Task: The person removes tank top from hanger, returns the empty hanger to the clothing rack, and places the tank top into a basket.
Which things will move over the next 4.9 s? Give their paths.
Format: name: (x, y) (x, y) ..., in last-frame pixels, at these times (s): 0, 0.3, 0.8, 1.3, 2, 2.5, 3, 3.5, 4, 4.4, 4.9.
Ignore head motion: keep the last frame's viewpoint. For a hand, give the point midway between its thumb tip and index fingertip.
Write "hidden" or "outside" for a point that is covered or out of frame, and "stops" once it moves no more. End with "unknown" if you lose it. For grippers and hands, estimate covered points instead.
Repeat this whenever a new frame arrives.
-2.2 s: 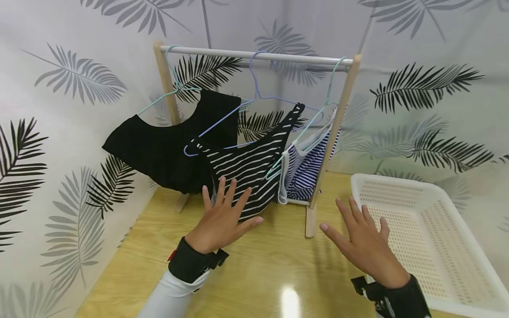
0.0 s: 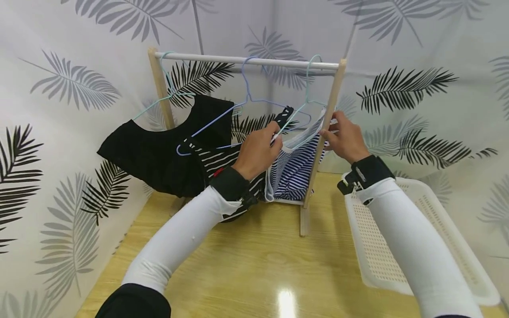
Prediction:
blue and white striped tank top: (294, 168) (292, 167) (287, 166) (274, 177) (271, 196) (273, 202) (267, 213) (270, 212) (273, 213) (276, 222) (274, 235)
mint green hanger: (306, 121) (303, 115) (282, 117) (260, 136) (259, 180) (267, 199) (269, 216) (269, 212) (266, 211) (268, 216) (272, 226)
left hand: (279, 138) (273, 134) (248, 142) (220, 157) (210, 183) (213, 201) (210, 215) (210, 214) (209, 210) (209, 217) (205, 222)
right hand: (319, 128) (319, 128) (319, 129) (319, 128) (318, 128) (322, 127) (321, 153) (338, 206) (345, 222) (355, 235) (362, 246)

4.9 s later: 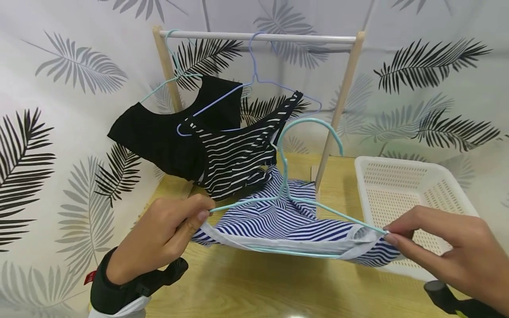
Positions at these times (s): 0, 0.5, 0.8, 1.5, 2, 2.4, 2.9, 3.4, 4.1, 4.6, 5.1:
blue and white striped tank top: (286, 223) (292, 248) (287, 241) (284, 226) (284, 223) (278, 229) (271, 238) (266, 241) (268, 241) stops
mint green hanger: (285, 214) (289, 195) (284, 180) (270, 170) (265, 165) (270, 159) (285, 167) (288, 175) (291, 182) (304, 202) (312, 204)
left hand: (216, 209) (225, 189) (230, 176) (221, 168) (217, 171) (222, 168) (236, 176) (239, 182) (240, 185) (248, 189) (249, 193)
right hand: (379, 234) (376, 216) (365, 201) (373, 186) (379, 188) (360, 200) (321, 221) (294, 234) (336, 192) (340, 207) (353, 205)

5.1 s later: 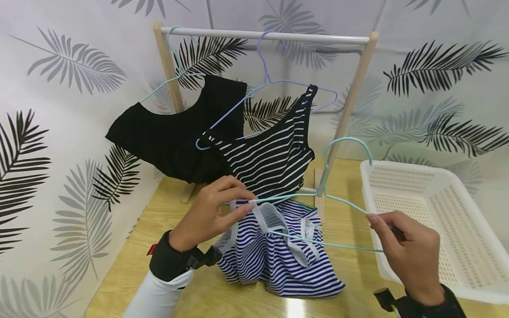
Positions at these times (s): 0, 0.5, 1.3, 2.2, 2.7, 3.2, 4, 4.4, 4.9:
mint green hanger: (320, 212) (327, 216) (344, 216) (368, 220) (393, 215) (413, 216) (399, 213) (393, 210) (365, 208)
left hand: (254, 199) (252, 201) (243, 207) (238, 203) (230, 199) (237, 193) (264, 218) (255, 209) (248, 183)
right hand: (362, 213) (372, 217) (391, 218) (418, 225) (436, 230) (457, 232) (438, 227) (432, 224) (410, 214)

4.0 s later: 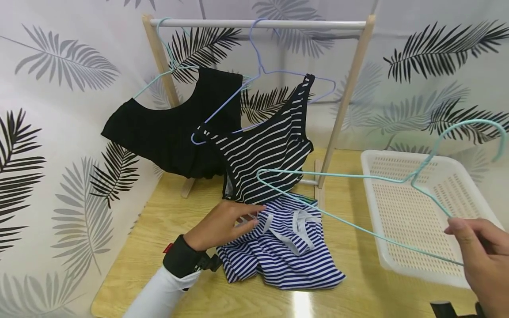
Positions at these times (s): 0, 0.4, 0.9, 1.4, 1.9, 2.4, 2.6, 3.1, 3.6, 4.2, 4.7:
mint green hanger: (398, 205) (392, 202) (363, 200) (334, 204) (323, 202) (313, 197) (305, 193) (290, 179) (266, 156) (266, 108) (297, 92)
left hand: (262, 212) (253, 203) (243, 178) (252, 192) (248, 196) (234, 194) (229, 200) (208, 197) (190, 182) (199, 138) (240, 111)
right hand: (438, 218) (431, 216) (409, 206) (378, 205) (366, 200) (354, 192) (349, 188) (336, 166) (353, 110) (344, 91) (345, 89)

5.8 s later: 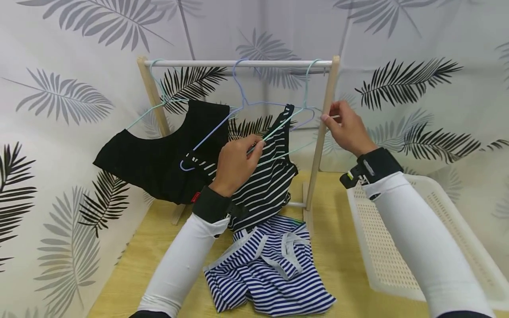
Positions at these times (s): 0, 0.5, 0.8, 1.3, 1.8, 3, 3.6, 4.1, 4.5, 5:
periwinkle blue hanger: (246, 123) (246, 123) (246, 123) (246, 123) (249, 124) (237, 110) (210, 121) (202, 129) (203, 133) (205, 133)
black tank top with white stripes: (259, 185) (259, 185) (259, 185) (251, 184) (253, 185) (241, 176) (219, 185) (214, 194) stops
left hand: (264, 145) (260, 151) (243, 149) (210, 144) (216, 141) (200, 125) (169, 138) (159, 149) stops

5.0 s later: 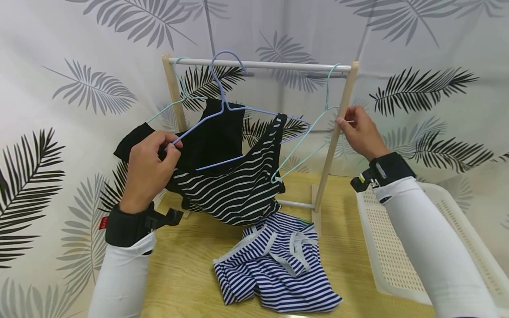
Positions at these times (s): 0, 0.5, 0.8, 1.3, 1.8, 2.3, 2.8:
periwinkle blue hanger: (227, 129) (240, 115) (253, 110) (262, 122) stops
black tank top with white stripes: (235, 191) (242, 181) (253, 175) (260, 182) (261, 183) (266, 183) (266, 183)
left hand: (184, 145) (201, 129) (217, 121) (228, 129) (226, 128) (234, 139) (260, 168)
right hand: (335, 120) (335, 120) (336, 120) (336, 121) (336, 120) (340, 122) (371, 151)

